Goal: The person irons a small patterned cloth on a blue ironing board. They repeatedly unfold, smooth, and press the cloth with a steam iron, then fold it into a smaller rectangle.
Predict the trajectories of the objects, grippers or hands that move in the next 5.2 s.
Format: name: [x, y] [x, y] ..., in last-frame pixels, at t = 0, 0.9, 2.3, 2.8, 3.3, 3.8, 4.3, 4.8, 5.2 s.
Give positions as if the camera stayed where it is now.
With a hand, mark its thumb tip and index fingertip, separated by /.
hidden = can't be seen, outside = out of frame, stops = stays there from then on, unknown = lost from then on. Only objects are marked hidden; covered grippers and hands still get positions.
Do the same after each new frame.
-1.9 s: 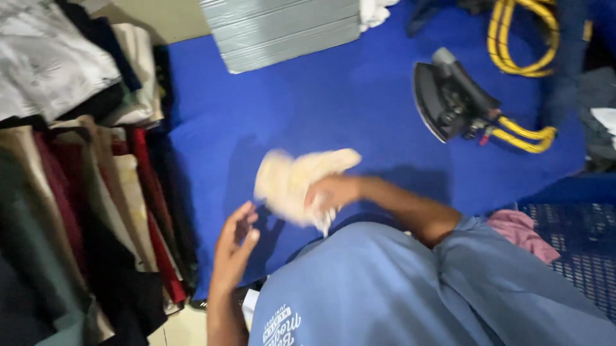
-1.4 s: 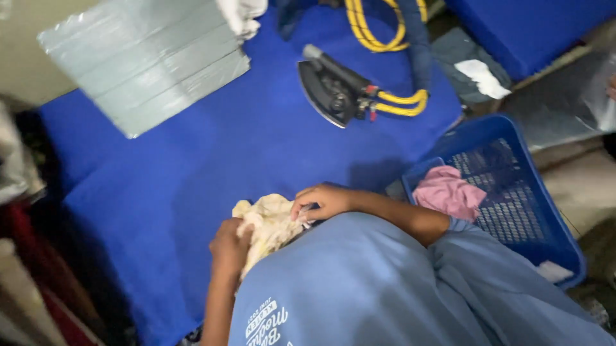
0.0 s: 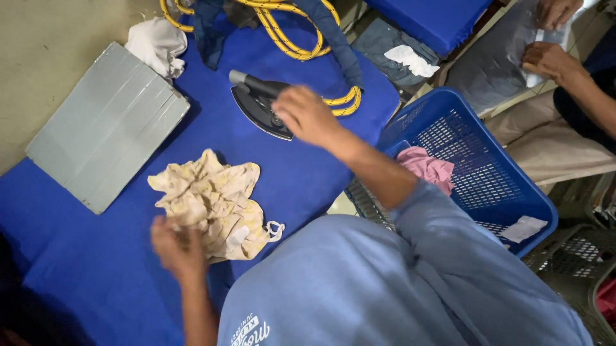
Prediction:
cream shorts with yellow pattern: [212, 205] [208, 208] [168, 216] [166, 190] [169, 231] [151, 166] [121, 222] [142, 291] [169, 257]
left hand: [195, 224]/[167, 215] [206, 271]/[195, 254] [120, 194]/[115, 180] [59, 218]/[39, 223] [23, 204]/outside [49, 248]/[28, 237] outside outside outside/[13, 276]
right hand: [278, 117]/[274, 108] [285, 79]/[274, 58] [212, 223]/[192, 210] [246, 120]/[218, 107] [256, 263]/[259, 235] [209, 76]/[195, 50] [245, 193]/[240, 186] [284, 298]/[260, 285] [278, 228]/[266, 212]

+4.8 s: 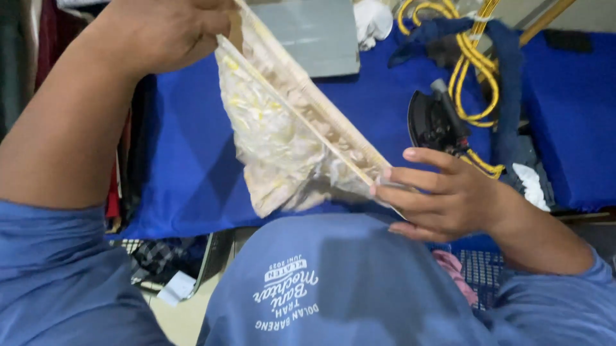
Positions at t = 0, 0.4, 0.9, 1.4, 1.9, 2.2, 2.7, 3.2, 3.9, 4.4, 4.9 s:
cream shorts with yellow pattern: [294, 139] [319, 139] [327, 89] [345, 114] [309, 143] [313, 149] [313, 138] stops
black steam iron with yellow hose: [435, 120] [435, 120] [435, 120] [435, 120] [435, 120] [435, 120] [433, 120] [326, 135] [306, 147] [400, 149] [388, 111]
left hand: [216, 30]/[219, 31] [215, 52]/[242, 61] [226, 47]/[224, 33] [237, 54]/[236, 25] [285, 133]/[279, 114] [281, 146]/[269, 119] [241, 190]/[228, 172] [229, 187]/[226, 180] [218, 191]/[225, 185] stops
right hand: [391, 226]/[385, 202] [403, 187]/[407, 169] [448, 82]/[462, 64] [446, 87]/[464, 63] [334, 136]/[347, 112] [346, 153]/[357, 128] [439, 119]/[450, 113] [317, 139]/[318, 129] [294, 162]/[300, 153] [397, 147]/[410, 152] [387, 113]/[395, 111]

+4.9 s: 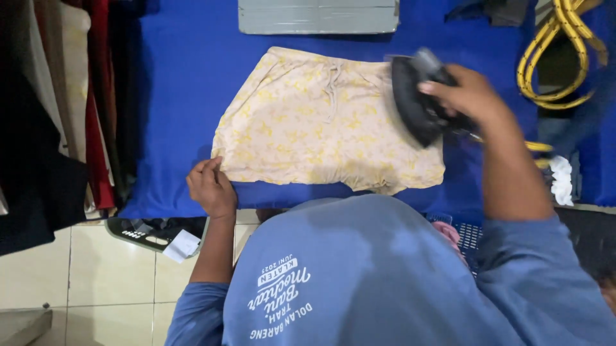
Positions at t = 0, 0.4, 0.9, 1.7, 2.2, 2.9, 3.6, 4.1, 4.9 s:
cream shorts with yellow pattern: [329, 125] [329, 125] [329, 125] [335, 128] [382, 142] [389, 139] [398, 105] [337, 128] [332, 135]
black steam iron with yellow hose: [426, 99] [300, 71] [408, 82] [515, 113] stops
left hand: [213, 170]/[219, 159] [212, 170]/[218, 163] [211, 172]/[218, 161] [248, 158]/[244, 150] [290, 130]/[282, 123] [305, 73]/[295, 64] [243, 29]/[223, 11] [245, 92]/[230, 90] [240, 144]/[235, 134]
right hand: [420, 89]/[429, 85] [285, 59]/[296, 40] [398, 68]/[407, 71] [423, 161]/[421, 154] [358, 198]/[359, 195] [353, 197]/[360, 185] [508, 127]/[505, 123] [436, 100]/[445, 89] [384, 131]/[387, 126]

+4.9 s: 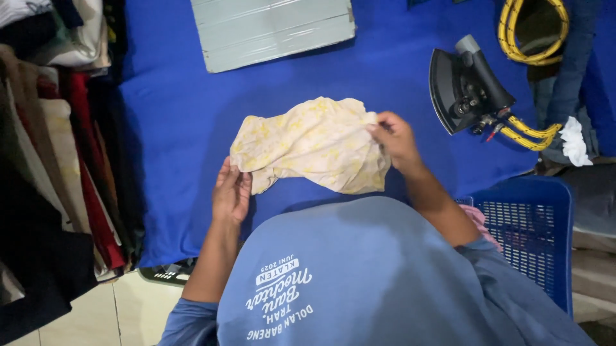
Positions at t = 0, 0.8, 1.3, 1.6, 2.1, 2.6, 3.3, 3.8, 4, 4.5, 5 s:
cream shorts with yellow pattern: [313, 144] [322, 117] [309, 39] outside [287, 92] [285, 104] [282, 95] [285, 102] [285, 101] stops
left hand: [237, 168]/[231, 159] [195, 108]/[180, 100] outside [108, 5]/outside [228, 168]/[222, 167] [268, 162]/[265, 162] [351, 187]/[355, 189] [355, 193]/[360, 179] [351, 184]/[348, 182] [322, 201]/[334, 176] [307, 205]/[329, 174]
right hand: [369, 127]/[371, 122] [465, 92]/[479, 64] outside [513, 6]/outside [359, 164]/[353, 154] [358, 192]/[356, 180] [364, 66]/[360, 62] [360, 67]/[360, 65] [358, 69]/[359, 67] [371, 67]/[364, 67] [368, 66]/[359, 67]

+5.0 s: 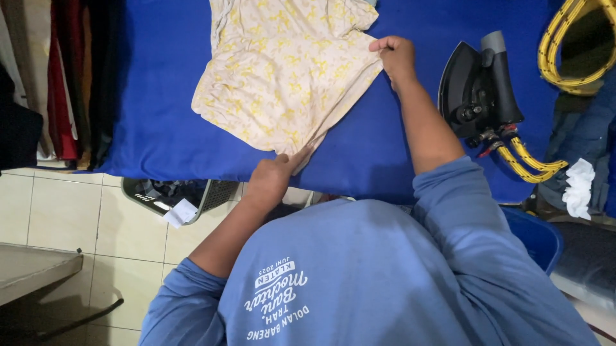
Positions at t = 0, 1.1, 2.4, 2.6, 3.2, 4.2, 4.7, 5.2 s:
cream shorts with yellow pattern: [287, 60] [286, 57] [300, 66] [299, 63] [289, 53] [293, 60] [293, 55] [293, 55]
black steam iron with yellow hose: [477, 88] [477, 88] [477, 88] [477, 88] [477, 88] [477, 88] [467, 96] [344, 125]
left hand: [275, 174]/[305, 149] [283, 171]/[290, 156] [365, 198]/[361, 195] [367, 190]/[366, 190] [359, 191]/[373, 166] [245, 113]/[241, 82] [243, 109]/[237, 83] [238, 87]/[233, 58]
right hand: [382, 50]/[371, 48] [383, 49]/[371, 48] [398, 46]/[381, 50] [398, 47]/[380, 50] [336, 67]/[365, 38] [328, 100]/[354, 74] [466, 82]/[491, 90] [343, 100]/[364, 106]

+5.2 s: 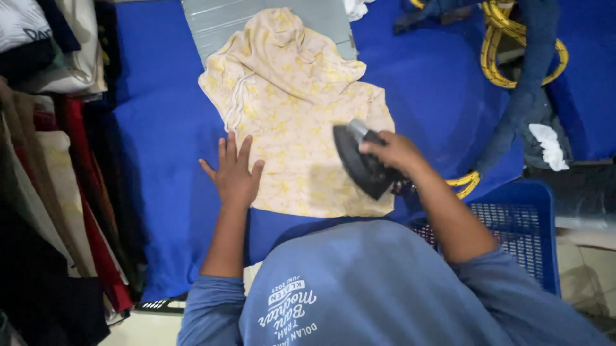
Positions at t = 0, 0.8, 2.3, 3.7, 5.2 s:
cream shorts with yellow pattern: [300, 115] [300, 115] [298, 114] [311, 115] [311, 132]
black steam iron with yellow hose: [368, 160] [397, 95] [470, 114] [470, 114] [455, 117]
left hand: [261, 160]/[250, 137] [259, 157]/[249, 135] [360, 176]/[362, 162] [293, 162]/[279, 135] [258, 191]/[244, 180]
right hand: [360, 140]/[373, 137] [392, 67]/[401, 74] [383, 87]/[381, 83] [380, 165]/[382, 136] [465, 91]/[460, 102]

